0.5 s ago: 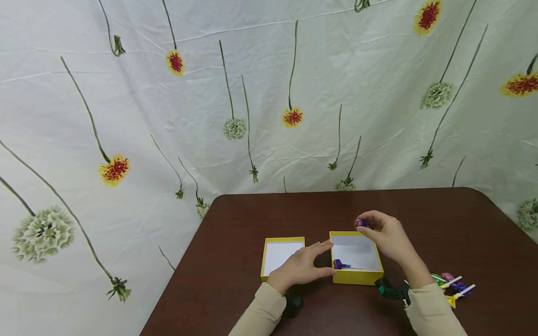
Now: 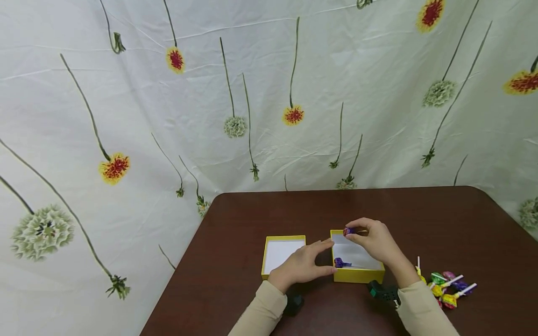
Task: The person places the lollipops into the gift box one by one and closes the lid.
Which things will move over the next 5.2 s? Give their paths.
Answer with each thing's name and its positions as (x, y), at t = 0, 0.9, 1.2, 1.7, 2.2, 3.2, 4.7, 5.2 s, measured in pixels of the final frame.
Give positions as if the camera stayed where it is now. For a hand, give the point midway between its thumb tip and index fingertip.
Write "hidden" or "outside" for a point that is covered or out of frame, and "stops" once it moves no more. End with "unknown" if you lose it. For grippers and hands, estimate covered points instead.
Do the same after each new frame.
purple lollipop: (350, 231) (338, 248) (339, 252) stops
right hand: (335, 233) (326, 250) (325, 252) (328, 253) (328, 252) (357, 233) (432, 264) (430, 267)

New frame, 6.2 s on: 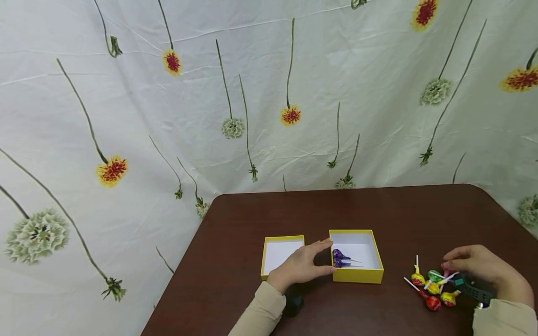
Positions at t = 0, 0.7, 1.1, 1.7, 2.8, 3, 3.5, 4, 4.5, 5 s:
pink lollipop: (448, 266) (451, 249) (452, 238) (423, 225) (378, 218) (372, 217) (358, 222) (343, 234) (338, 239) (338, 242)
right hand: (429, 262) (436, 242) (437, 230) (406, 220) (364, 213) (358, 214) (344, 223) (331, 234) (326, 240) (325, 242)

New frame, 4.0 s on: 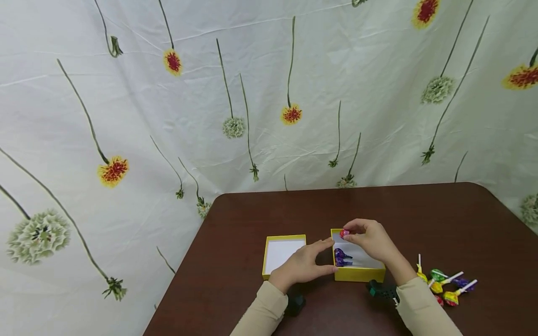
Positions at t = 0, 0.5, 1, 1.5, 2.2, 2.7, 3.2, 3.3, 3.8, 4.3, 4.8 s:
pink lollipop: (345, 233) (340, 239) (339, 241) stops
right hand: (332, 233) (327, 239) (327, 241) (328, 244) (327, 243) (326, 241) (338, 226) (344, 223) (375, 240) (397, 258) (407, 267)

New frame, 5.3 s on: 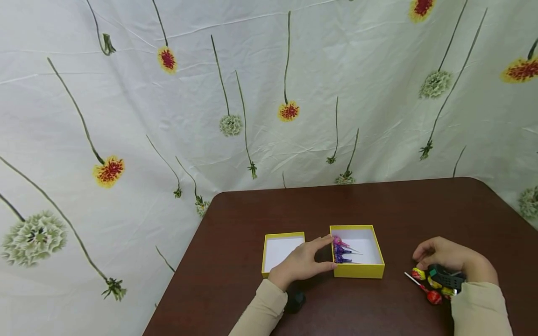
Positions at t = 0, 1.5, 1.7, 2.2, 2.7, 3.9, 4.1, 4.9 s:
yellow lollipop: (419, 273) (419, 255) (418, 255) (412, 243) (381, 228) (337, 248) stops
right hand: (405, 261) (405, 250) (404, 251) (397, 241) (367, 227) (324, 250) (324, 249) (359, 230)

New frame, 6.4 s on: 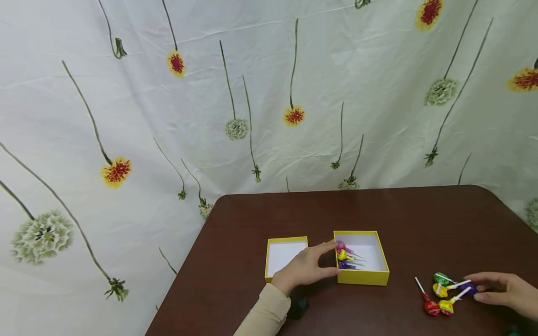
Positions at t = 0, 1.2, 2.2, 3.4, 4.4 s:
purple lollipop: (468, 289) (458, 256) (392, 227) (345, 260) (343, 262)
right hand: (455, 285) (445, 257) (379, 223) (332, 259) (332, 265)

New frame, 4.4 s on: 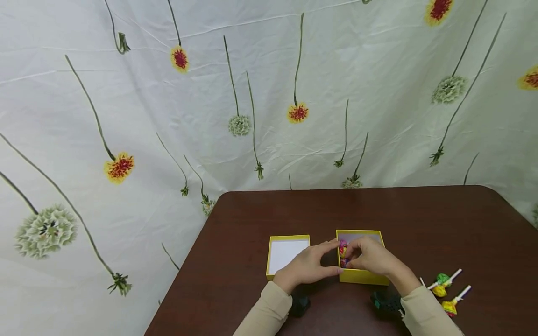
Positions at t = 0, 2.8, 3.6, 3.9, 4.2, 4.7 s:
green lollipop: (443, 279) (438, 282) (427, 261) (423, 249) (419, 241) (408, 231)
right hand: (334, 264) (422, 274) (411, 253) (407, 244) (403, 238) (393, 230)

